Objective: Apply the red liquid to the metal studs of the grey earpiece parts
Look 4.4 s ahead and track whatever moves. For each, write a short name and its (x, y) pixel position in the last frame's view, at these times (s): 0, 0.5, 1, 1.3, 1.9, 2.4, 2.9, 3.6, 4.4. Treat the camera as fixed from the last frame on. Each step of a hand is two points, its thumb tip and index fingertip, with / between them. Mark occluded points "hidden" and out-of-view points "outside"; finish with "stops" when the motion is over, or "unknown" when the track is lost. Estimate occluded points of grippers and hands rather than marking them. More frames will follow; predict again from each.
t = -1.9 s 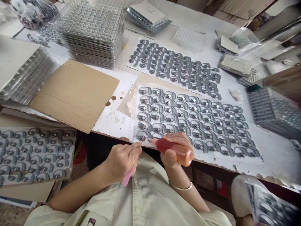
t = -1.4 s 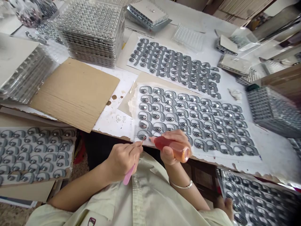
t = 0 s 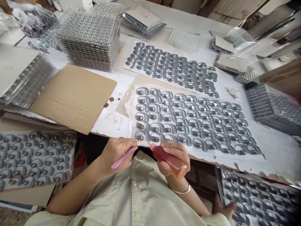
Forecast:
squeeze bottle of red liquid: (169, 160) (168, 158) (167, 158) (166, 158) (163, 158) (182, 152) (185, 165) (182, 147) (172, 138)
pink tweezers: (124, 156) (123, 156) (122, 150) (121, 147) (121, 144) (110, 143) (110, 113) (113, 113) (116, 113)
left hand: (135, 147)/(139, 147) (136, 147)/(139, 146) (135, 145)/(138, 146) (134, 143)/(136, 143) (133, 142)/(136, 142) (126, 136)/(128, 135) (109, 104)/(107, 108) (104, 107)/(112, 104) (106, 105)/(110, 106)
right hand: (162, 163)/(164, 150) (158, 158)/(162, 147) (158, 159)/(161, 147) (158, 160)/(160, 148) (154, 160)/(158, 146) (192, 157)/(177, 141) (181, 172)/(179, 150) (183, 150)/(177, 137) (176, 140)/(167, 131)

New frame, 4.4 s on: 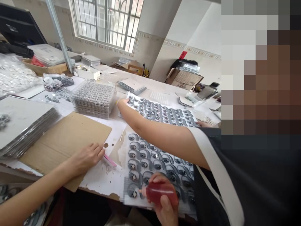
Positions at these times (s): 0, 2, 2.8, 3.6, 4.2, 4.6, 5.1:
squeeze bottle of red liquid: (161, 193) (183, 202) (172, 204) (171, 203) (173, 203) (174, 204) (175, 211)
pink tweezers: (108, 159) outside outside outside outside outside outside
left hand: (99, 151)/(103, 151) (147, 219)/(150, 216) (148, 216)/(149, 215) (148, 216)/(149, 214) (147, 217)/(150, 214) (147, 216)/(150, 215) (148, 215)/(150, 216)
right hand: (164, 196)/(155, 183) (178, 199)/(178, 185) (164, 199)/(164, 192) (162, 199)/(162, 192) (163, 199)/(164, 193) (164, 199)/(165, 194) (165, 206)/(169, 200)

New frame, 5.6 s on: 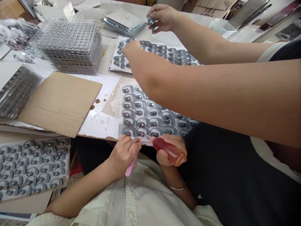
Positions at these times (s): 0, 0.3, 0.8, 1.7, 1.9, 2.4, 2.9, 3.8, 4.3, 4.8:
squeeze bottle of red liquid: (168, 150) (167, 149) (166, 150) (155, 159) (160, 158) (164, 155) (162, 155) (165, 155) (205, 131) (170, 119)
pink tweezers: (133, 161) (133, 161) (131, 160) (130, 152) (127, 147) (125, 142) (125, 140) (125, 141) (122, 143) (135, 149)
left hand: (139, 146)/(144, 147) (139, 146)/(143, 148) (137, 146)/(142, 147) (137, 143)/(141, 145) (137, 140)/(140, 142) (137, 139)/(138, 140) (137, 138)/(138, 139) (137, 138)/(138, 139) (137, 138)/(138, 137) (140, 134)/(143, 133)
right hand: (158, 149)/(165, 140) (157, 147)/(163, 138) (156, 148)/(162, 140) (144, 156)/(152, 148) (147, 155)/(155, 146) (154, 155)/(160, 144) (153, 155)/(160, 144) (157, 155)/(163, 145) (220, 130)/(201, 118) (163, 119)/(167, 111)

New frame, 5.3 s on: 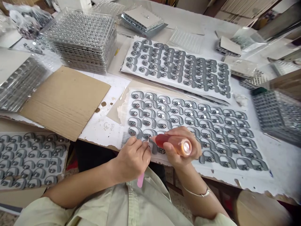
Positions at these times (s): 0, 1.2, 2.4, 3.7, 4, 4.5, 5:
squeeze bottle of red liquid: (173, 144) (173, 141) (177, 145) (174, 150) stops
pink tweezers: (142, 171) (141, 169) (139, 166) (133, 142) stops
left hand: (150, 151)/(149, 150) (148, 150)/(148, 150) (146, 148)/(149, 150) (144, 141)/(144, 142) stops
right hand: (162, 142)/(174, 133) (161, 138)/(175, 131) (166, 141)/(180, 136) (162, 145)/(174, 142) (163, 146)/(174, 141) (162, 148)/(173, 141) (163, 150)/(172, 142)

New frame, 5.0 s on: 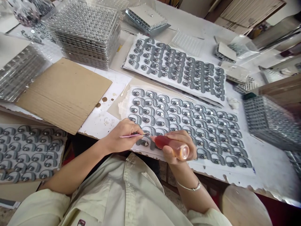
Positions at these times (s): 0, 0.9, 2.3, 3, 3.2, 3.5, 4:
squeeze bottle of red liquid: (171, 146) (212, 108) (168, 119) (169, 118) (169, 118) (170, 118) (175, 120)
pink tweezers: (132, 136) (135, 127) (135, 142) stops
left hand: (143, 136)/(143, 138) (147, 122)/(148, 123) (147, 130)/(143, 130) (147, 131)/(143, 130) (147, 131)/(143, 130) (146, 130)/(143, 129) (146, 129)/(143, 129)
right hand: (162, 145)/(171, 137) (223, 101)/(207, 100) (157, 117)/(165, 113) (159, 117)/(166, 112) (159, 117)/(166, 112) (160, 116)/(167, 113) (165, 117)/(172, 114)

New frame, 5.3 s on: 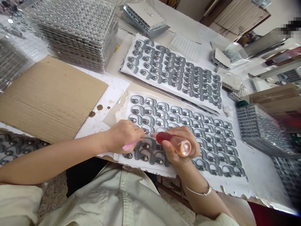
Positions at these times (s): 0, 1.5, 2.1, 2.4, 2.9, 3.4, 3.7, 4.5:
squeeze bottle of red liquid: (173, 143) (169, 144) (179, 140) (224, 116) (193, 118) (174, 120) stops
pink tweezers: (133, 143) (134, 135) (133, 130) (135, 131) (134, 140) (134, 145) stops
left hand: (140, 138)/(140, 138) (141, 135)/(142, 136) (140, 133)/(142, 134) (145, 132)/(147, 133) (146, 129)/(144, 130) (145, 132)/(142, 131) stops
right hand: (160, 139)/(171, 135) (157, 142)/(170, 134) (182, 137)/(182, 135) (256, 97)/(228, 111) (191, 114)/(188, 112) (166, 115)/(170, 115) (162, 117)/(168, 116) (164, 117)/(169, 116)

